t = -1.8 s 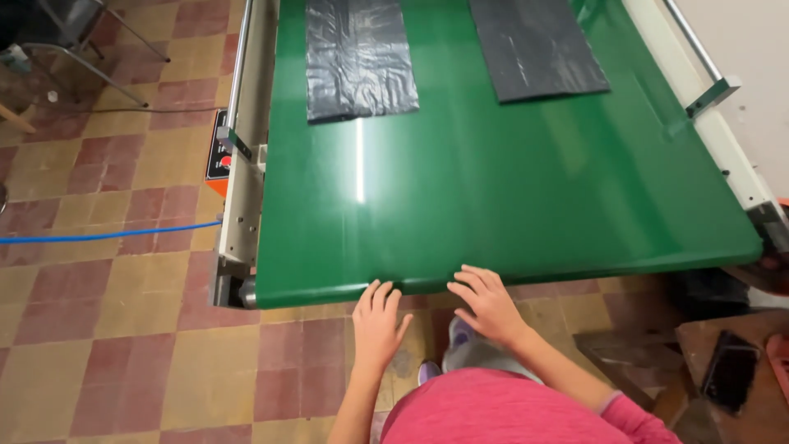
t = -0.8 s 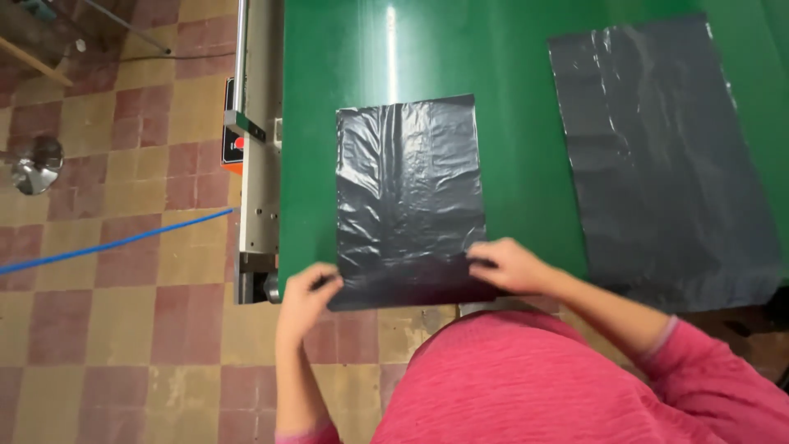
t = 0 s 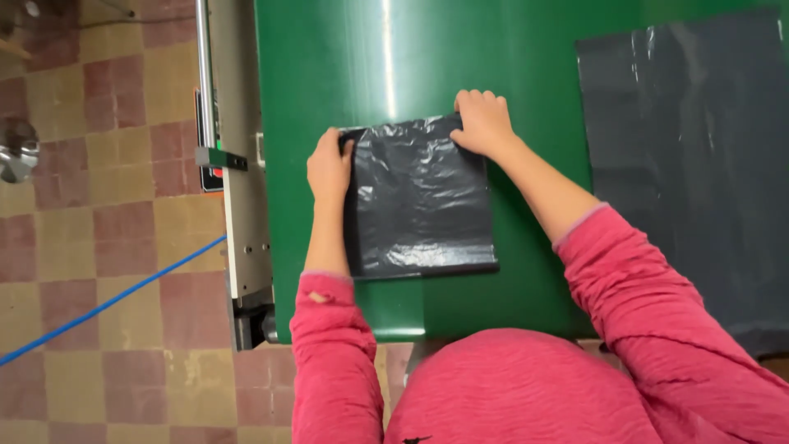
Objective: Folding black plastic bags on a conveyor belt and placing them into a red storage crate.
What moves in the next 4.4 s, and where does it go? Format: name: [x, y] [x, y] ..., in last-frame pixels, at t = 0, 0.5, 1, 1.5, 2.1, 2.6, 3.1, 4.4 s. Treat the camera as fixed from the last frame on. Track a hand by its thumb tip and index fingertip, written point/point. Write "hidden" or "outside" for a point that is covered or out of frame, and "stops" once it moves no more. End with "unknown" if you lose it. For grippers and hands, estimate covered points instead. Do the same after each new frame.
black plastic bag: [419, 197] [426, 177] [427, 212] [439, 257] [462, 245] stops
black plastic bag: [697, 166] [697, 166] [697, 166] [697, 166] [697, 166] [718, 200] [606, 147] [682, 151]
left hand: [348, 141]/[338, 138] [332, 140]/[382, 145] [378, 262]/[372, 243] [387, 226]/[415, 255] [608, 332]/[639, 317] [653, 331]/[676, 321] [544, 95]/[532, 91] [593, 198]/[603, 187]
right hand: [456, 130]/[460, 107] [494, 191]/[489, 188] [495, 235]/[490, 225] [460, 284]/[453, 262] [609, 333]/[598, 316] outside [695, 70]/[710, 62] [662, 217]/[656, 194]

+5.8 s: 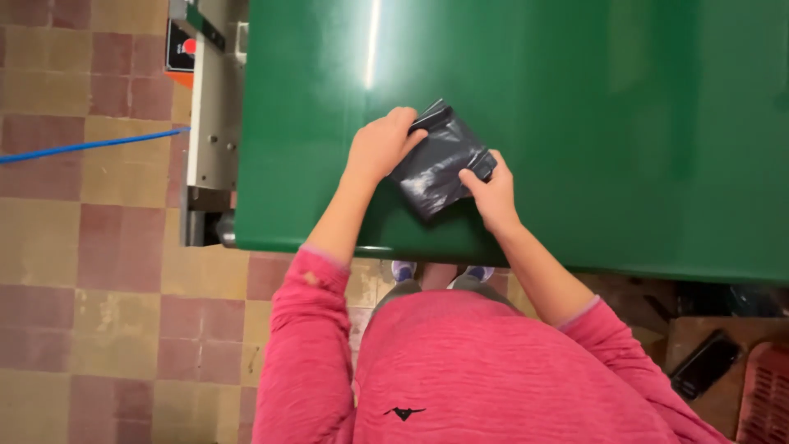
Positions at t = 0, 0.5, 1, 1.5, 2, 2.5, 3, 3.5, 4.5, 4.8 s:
black plastic bag: [434, 166] [428, 202] [575, 265] outside [722, 407] hidden hidden hidden hidden hidden
black plastic bag: [443, 160] [436, 191] [538, 254] outside [743, 413] hidden hidden hidden hidden hidden
black plastic bag: hidden hidden hidden hidden hidden outside outside outside [342, 224] [336, 219]
left hand: [421, 134]/[408, 120] [424, 171]/[411, 142] [576, 236]/[584, 218] [653, 341]/[670, 334] [550, 312]/[558, 305] [611, 349]/[617, 335] [417, 329]/[411, 303] [306, 324]/[287, 281] [250, 154]/[243, 149] [277, 178]/[259, 163]
right hand: [462, 172]/[470, 159] [450, 199]/[461, 158] [576, 250]/[587, 230] outside [735, 432]/[730, 432] outside [448, 322]/[447, 292] [378, 323]/[371, 281] [374, 162]/[377, 146] [363, 151]/[361, 138]

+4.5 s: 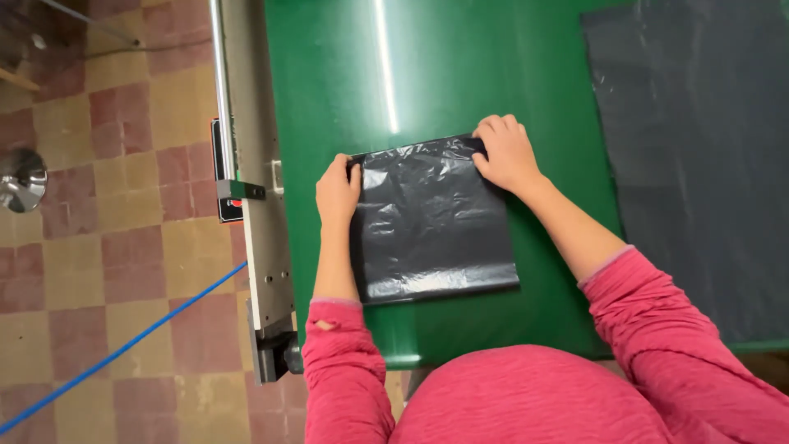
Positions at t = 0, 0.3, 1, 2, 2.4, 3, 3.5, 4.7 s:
black plastic bag: [434, 220] [429, 214] [437, 210] [470, 272] [477, 237] stops
black plastic bag: [703, 160] [703, 160] [703, 160] [703, 160] outside outside [727, 114] [777, 121]
left hand: [357, 164]/[349, 161] [390, 182]/[372, 170] [394, 269]/[379, 241] [473, 274]/[448, 264] [675, 283]/[671, 266] [692, 249]/[682, 244] [591, 68]/[610, 82] [663, 180]/[641, 147]
right hand: [477, 152]/[479, 136] [461, 143]/[458, 131] [503, 234]/[499, 227] [565, 305]/[551, 288] [716, 270]/[727, 227] outside outside outside

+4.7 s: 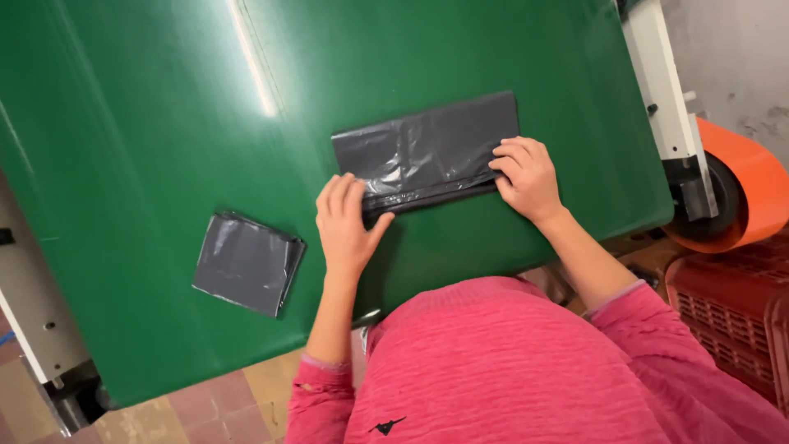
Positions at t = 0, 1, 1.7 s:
black plastic bag: [248, 263] [248, 263] [238, 247]
black plastic bag: [428, 153] [467, 189] [219, 259]
left hand: [385, 208]/[349, 176] [436, 170]/[415, 155] [180, 243]/[156, 228]
right hand: [500, 171]/[495, 165] [488, 202]/[478, 189] [247, 268]/[253, 244]

